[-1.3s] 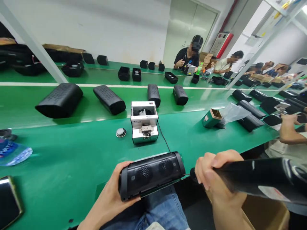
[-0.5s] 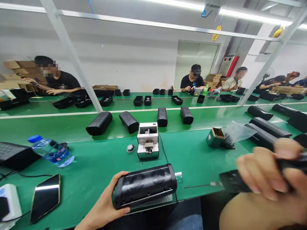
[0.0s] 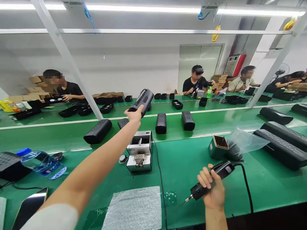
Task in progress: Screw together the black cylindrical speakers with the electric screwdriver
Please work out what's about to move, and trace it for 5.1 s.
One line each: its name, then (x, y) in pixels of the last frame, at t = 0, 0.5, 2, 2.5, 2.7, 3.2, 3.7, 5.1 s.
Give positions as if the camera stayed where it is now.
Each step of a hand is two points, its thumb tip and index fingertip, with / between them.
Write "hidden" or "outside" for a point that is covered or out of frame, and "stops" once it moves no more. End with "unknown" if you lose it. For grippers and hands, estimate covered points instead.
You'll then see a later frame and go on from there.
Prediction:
black electric screwdriver: (212, 180) (208, 188) (209, 189) outside (212, 204) (122, 137) (132, 124) (91, 156)
black cylindrical speaker: (143, 147) (151, 119) (151, 124) stops
black cylindrical speaker: (161, 123) (161, 123) (181, 113) (146, 187) (148, 194) (151, 213) (152, 211) (148, 211)
right hand: (211, 170)/(210, 169) (207, 179)/(204, 178) (208, 177)/(208, 179) outside/(252, 217) unknown

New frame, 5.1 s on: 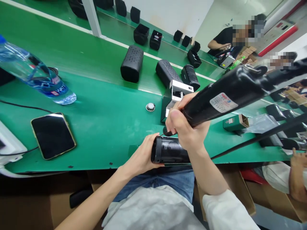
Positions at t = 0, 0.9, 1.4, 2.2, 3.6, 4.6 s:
black electric screwdriver: (216, 102) (291, 82) (258, 75) (256, 98) (263, 72) (294, 115)
right hand: (168, 110)/(178, 111) (253, 67)/(268, 78) (226, 71)/(226, 79) (207, 101)/(221, 97) (225, 70)/(234, 74) (258, 105)/(278, 99)

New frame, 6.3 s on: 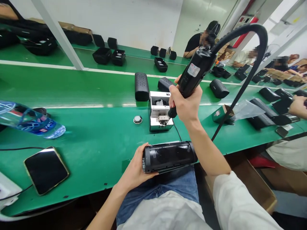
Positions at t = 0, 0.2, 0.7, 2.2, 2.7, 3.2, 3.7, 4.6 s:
black electric screwdriver: (191, 78) (211, 82) (201, 80) (222, 117) (221, 108) (213, 80) (204, 78) (227, 111)
right hand: (170, 86)/(176, 85) (183, 90)/(190, 88) (176, 83)/(183, 85) (196, 118)/(207, 115) (202, 113)/(210, 107) (183, 83)/(190, 84) (178, 84)/(186, 85) (206, 111)/(215, 110)

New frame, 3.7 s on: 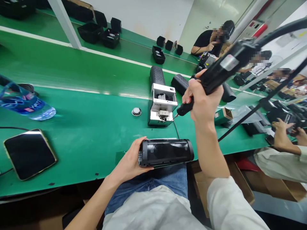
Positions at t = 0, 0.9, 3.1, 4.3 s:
black electric screwdriver: (218, 73) (234, 113) hidden hidden
right hand: (189, 77)/(197, 79) (211, 111)/(221, 110) unknown

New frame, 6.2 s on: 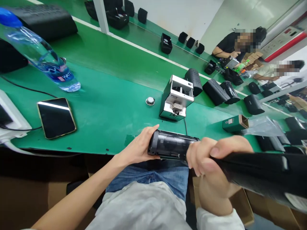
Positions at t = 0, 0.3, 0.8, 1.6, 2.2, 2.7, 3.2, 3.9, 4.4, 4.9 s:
black electric screwdriver: (254, 171) (238, 159) (267, 139) (244, 65) outside (234, 166) (238, 165) (264, 61) (249, 68) (234, 62)
right hand: (199, 161)/(216, 157) (202, 160)/(217, 153) (265, 136)/(289, 121) (215, 58)/(221, 69) outside (223, 158)/(235, 161) (222, 163)/(238, 163) (226, 60)/(231, 66) (222, 64)/(229, 68) (211, 60)/(216, 67)

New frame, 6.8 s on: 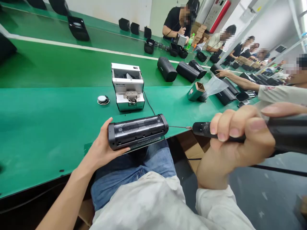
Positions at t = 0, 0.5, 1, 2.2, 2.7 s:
black electric screwdriver: (261, 132) (252, 157) hidden (135, 15) (131, 22)
right hand: (248, 112)/(263, 117) (240, 145)/(255, 146) unknown

